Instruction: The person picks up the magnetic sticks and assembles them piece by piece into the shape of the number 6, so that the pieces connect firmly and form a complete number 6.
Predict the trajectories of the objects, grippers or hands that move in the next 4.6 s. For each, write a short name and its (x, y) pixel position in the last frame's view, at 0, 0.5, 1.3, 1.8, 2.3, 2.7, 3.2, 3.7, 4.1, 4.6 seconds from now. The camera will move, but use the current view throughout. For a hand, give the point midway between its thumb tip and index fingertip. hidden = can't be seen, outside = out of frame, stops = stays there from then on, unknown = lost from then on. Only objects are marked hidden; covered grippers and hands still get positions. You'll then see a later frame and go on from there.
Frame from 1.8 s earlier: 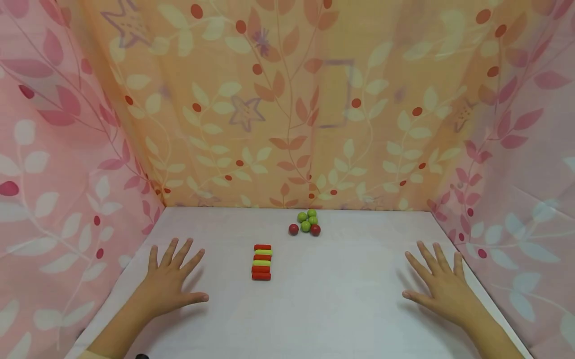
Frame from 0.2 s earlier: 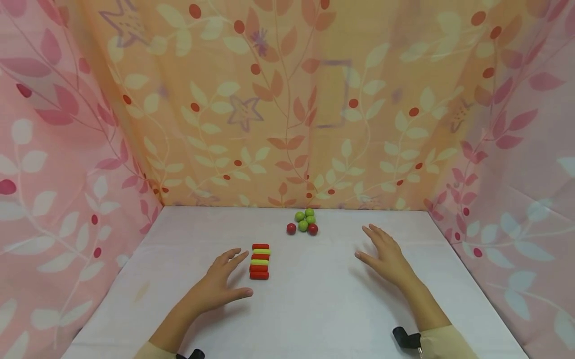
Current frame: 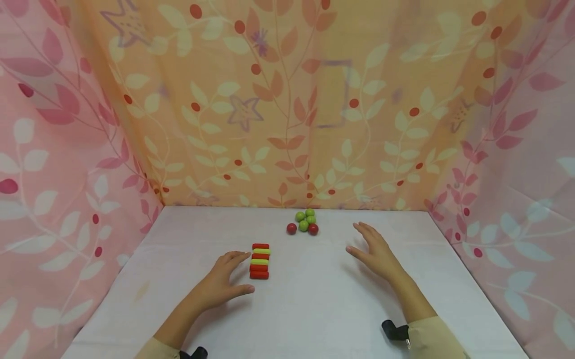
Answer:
red magnetic stick: (260, 275) (260, 275) (260, 275) (260, 275) (263, 277) (268, 272) (282, 259) (293, 246) (299, 247) (308, 246)
red magnetic ball: (314, 229) (314, 229) (314, 229) (313, 229) (314, 229) (314, 229) (319, 234) (322, 244) stops
left hand: (249, 273) (251, 277) (253, 279) (254, 279) (257, 280) (261, 276) (275, 262) (288, 249) (294, 248) (301, 248)
right hand: (351, 239) (332, 232) (317, 229) (315, 228) (314, 228) (314, 229) (318, 234) (321, 244) (322, 248) (320, 249)

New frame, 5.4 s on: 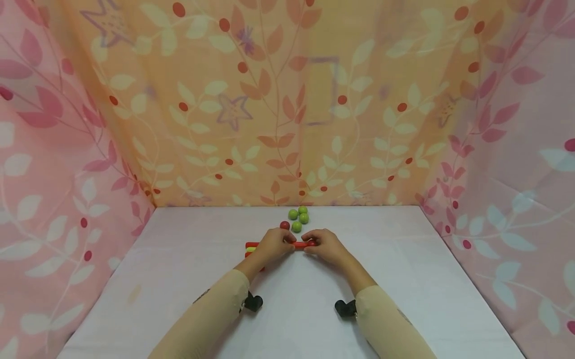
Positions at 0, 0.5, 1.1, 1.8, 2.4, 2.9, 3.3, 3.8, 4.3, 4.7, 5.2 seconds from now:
red magnetic ball: (285, 225) (285, 225) (285, 226) (285, 226) (285, 227) (282, 235) (284, 244) stops
left hand: (294, 246) (294, 247) (284, 225) (283, 226) (282, 227) (280, 236) (282, 245) (285, 246) (285, 246) (277, 239) (254, 239)

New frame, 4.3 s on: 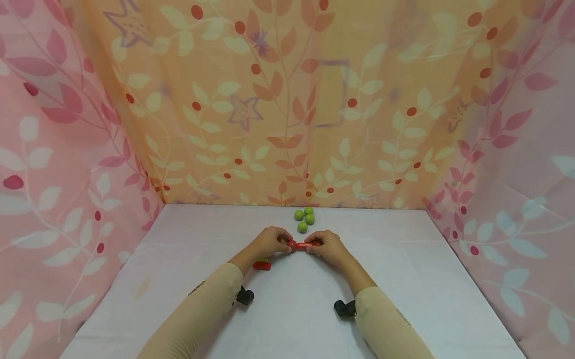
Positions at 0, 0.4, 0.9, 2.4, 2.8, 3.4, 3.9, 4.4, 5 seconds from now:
red magnetic stick: (260, 243) (260, 243) (260, 243) (258, 243) (258, 242) (263, 239) (272, 248) (280, 253) (288, 253)
left hand: (292, 246) (283, 238) (261, 238) (253, 244) (254, 245) (258, 243) (268, 254) (277, 259) (284, 258)

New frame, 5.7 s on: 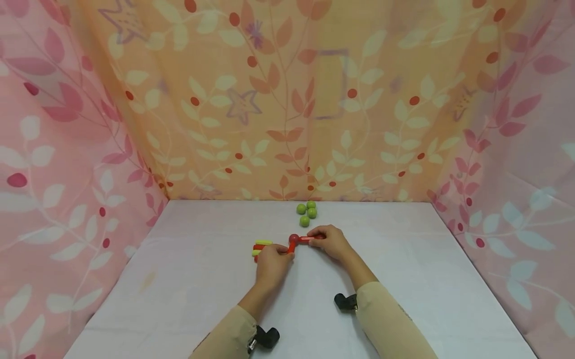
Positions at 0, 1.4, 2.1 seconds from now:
right hand: (307, 240) (311, 234) (311, 210)

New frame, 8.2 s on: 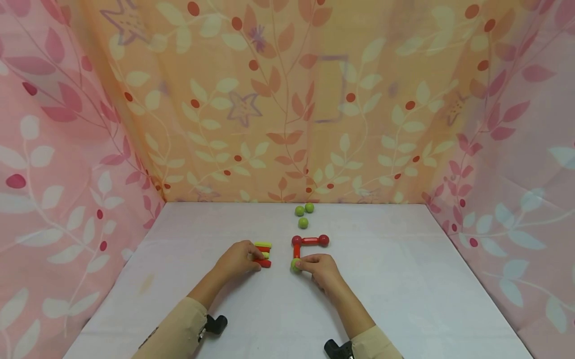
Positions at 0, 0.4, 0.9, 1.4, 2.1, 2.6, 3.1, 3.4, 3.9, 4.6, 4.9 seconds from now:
red magnetic stick: (264, 263) (264, 265) (265, 267) (272, 268) (287, 274) (291, 276) stops
left hand: (260, 266) (261, 269) (261, 272) (269, 275) (284, 281) (289, 281) stops
right hand: (296, 264) (296, 264) (295, 264) (295, 263) (295, 263) (295, 263) (294, 263) (294, 263) (294, 264) (298, 259) (300, 247)

